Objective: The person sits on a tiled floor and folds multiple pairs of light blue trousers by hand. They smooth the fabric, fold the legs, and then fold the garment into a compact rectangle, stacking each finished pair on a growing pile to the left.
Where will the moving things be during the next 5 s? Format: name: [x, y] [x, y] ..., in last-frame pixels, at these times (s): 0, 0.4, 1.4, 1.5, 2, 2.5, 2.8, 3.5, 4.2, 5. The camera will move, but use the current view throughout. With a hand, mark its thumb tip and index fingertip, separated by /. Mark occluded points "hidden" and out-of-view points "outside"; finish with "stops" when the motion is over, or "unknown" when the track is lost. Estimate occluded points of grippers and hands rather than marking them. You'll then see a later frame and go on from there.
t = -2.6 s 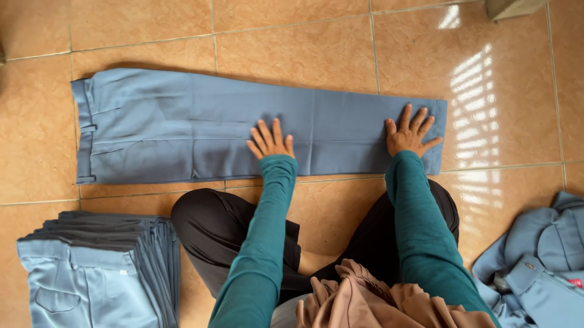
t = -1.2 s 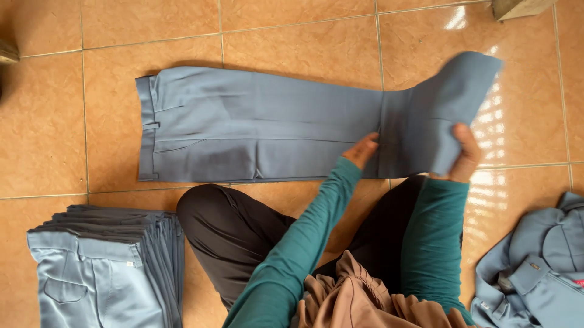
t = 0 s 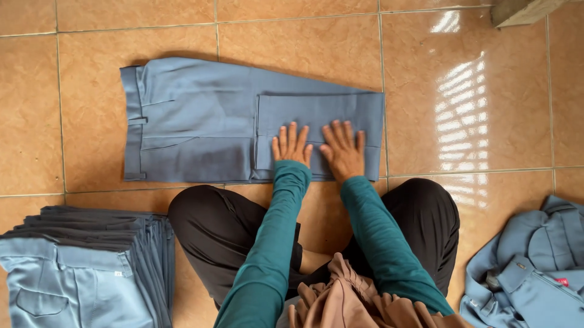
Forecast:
light blue trousers: [251, 126] [251, 126] [251, 126] [251, 126] [251, 125] [314, 145] [286, 134] [317, 131] [311, 130] [311, 130]
left hand: [309, 146]/[305, 127] [302, 127]/[291, 107] [298, 155]/[283, 136] [300, 159]/[281, 141] [306, 180]/[272, 160] [345, 196]/[331, 169] [351, 192]/[344, 187] [290, 156]/[287, 149] [300, 150]/[293, 129] [310, 134]/[310, 117]
right hand: [322, 145]/[325, 126] [337, 126]/[347, 108] [353, 138]/[369, 123] [357, 137]/[371, 122] [372, 147]/[383, 135] [428, 152]/[434, 130] [303, 140]/[314, 101] [349, 153]/[343, 141] [324, 147]/[321, 135] [318, 128]/[323, 110]

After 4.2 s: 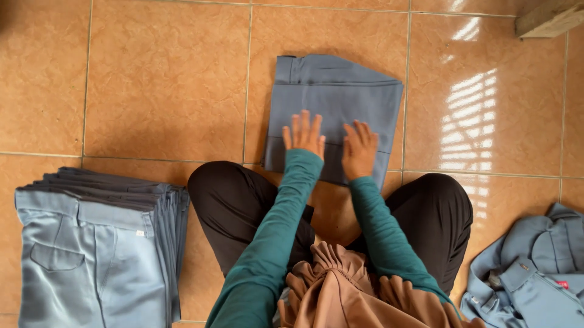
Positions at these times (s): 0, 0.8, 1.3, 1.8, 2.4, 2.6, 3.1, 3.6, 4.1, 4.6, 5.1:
light blue trousers: [334, 118] [334, 118] [334, 118] [334, 126] [339, 135] [336, 144] [349, 149] [352, 131] [359, 109] stops
left hand: [322, 138]/[318, 116] [332, 124]/[333, 107] [292, 121]/[284, 100] [292, 146]/[265, 128] [295, 153]/[281, 154] [299, 158]/[280, 165] [370, 95]/[358, 93] [350, 167]/[346, 145] [330, 146]/[325, 127] [341, 148]/[341, 127] [318, 119]/[321, 112]
right hand: [346, 137]/[345, 124] [341, 118]/[347, 101] [379, 101]/[394, 87] [361, 143]/[377, 127] [339, 205]/[350, 159] [348, 194]/[350, 155] [362, 173]/[364, 162] [372, 172]/[383, 151] [357, 149]/[370, 132] [351, 145]/[363, 127] [363, 124]/[373, 105]

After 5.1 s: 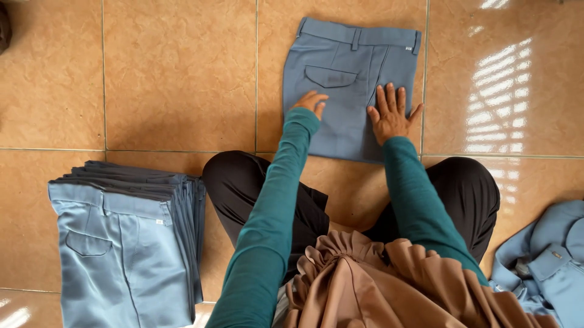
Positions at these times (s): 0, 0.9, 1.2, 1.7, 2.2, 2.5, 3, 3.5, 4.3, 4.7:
light blue trousers: [349, 91] [349, 91] [349, 91] [349, 91] [349, 91] [349, 91] [351, 89] [345, 98] [41, 248] [98, 276]
left hand: [323, 104]/[327, 98] [296, 134]/[288, 125] [270, 135]/[258, 124] [287, 133]/[271, 120] [335, 131]/[328, 107] [319, 119]/[309, 99] [320, 97]/[289, 97] [316, 99]/[306, 108] [45, 216]/[19, 210] [78, 278]/[68, 281]
right hand: [369, 108]/[380, 87] [406, 142]/[406, 130] [406, 146]/[406, 131] [411, 148]/[412, 133] [376, 120]/[390, 101] [367, 123]/[382, 104] [393, 102]/[413, 93] [386, 109]/[400, 100] [147, 231]/[144, 184] [168, 277]/[170, 246]

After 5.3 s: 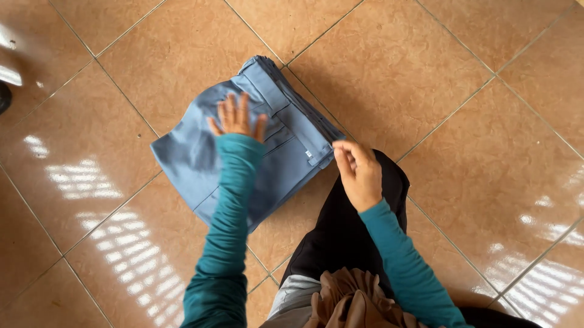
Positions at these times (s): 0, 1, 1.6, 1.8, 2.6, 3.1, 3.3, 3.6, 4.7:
left hand: [264, 120]/[244, 95] [330, 129]/[321, 105] [391, 140]/[386, 116] [427, 164]/[424, 142] [534, 262]/[532, 242] outside outside outside outside
right hand: [337, 151]/[335, 144] [343, 135]/[349, 113] [408, 148]/[417, 131] [449, 174]/[457, 161] [554, 277]/[558, 272] outside outside outside outside

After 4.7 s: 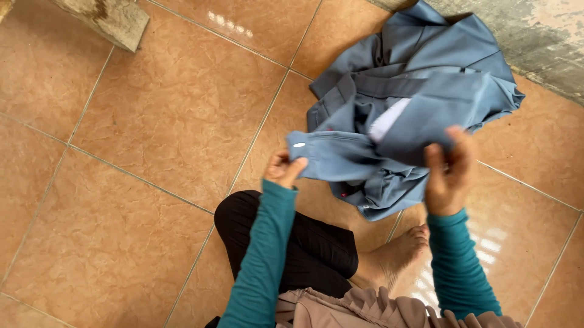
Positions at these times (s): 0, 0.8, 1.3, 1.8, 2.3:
light blue trousers: [411, 123] [373, 112] [349, 108] [291, 117] [221, 161]
left hand: [305, 161]/[294, 154] [277, 161]/[270, 154] [221, 152]/[219, 164] [136, 223]/[155, 222] [143, 272]/[165, 267]
right hand: [435, 150]/[452, 132] [272, 171]/[279, 173] [322, 149]/[314, 116] [227, 166]/[206, 152] [176, 241]/[140, 234]

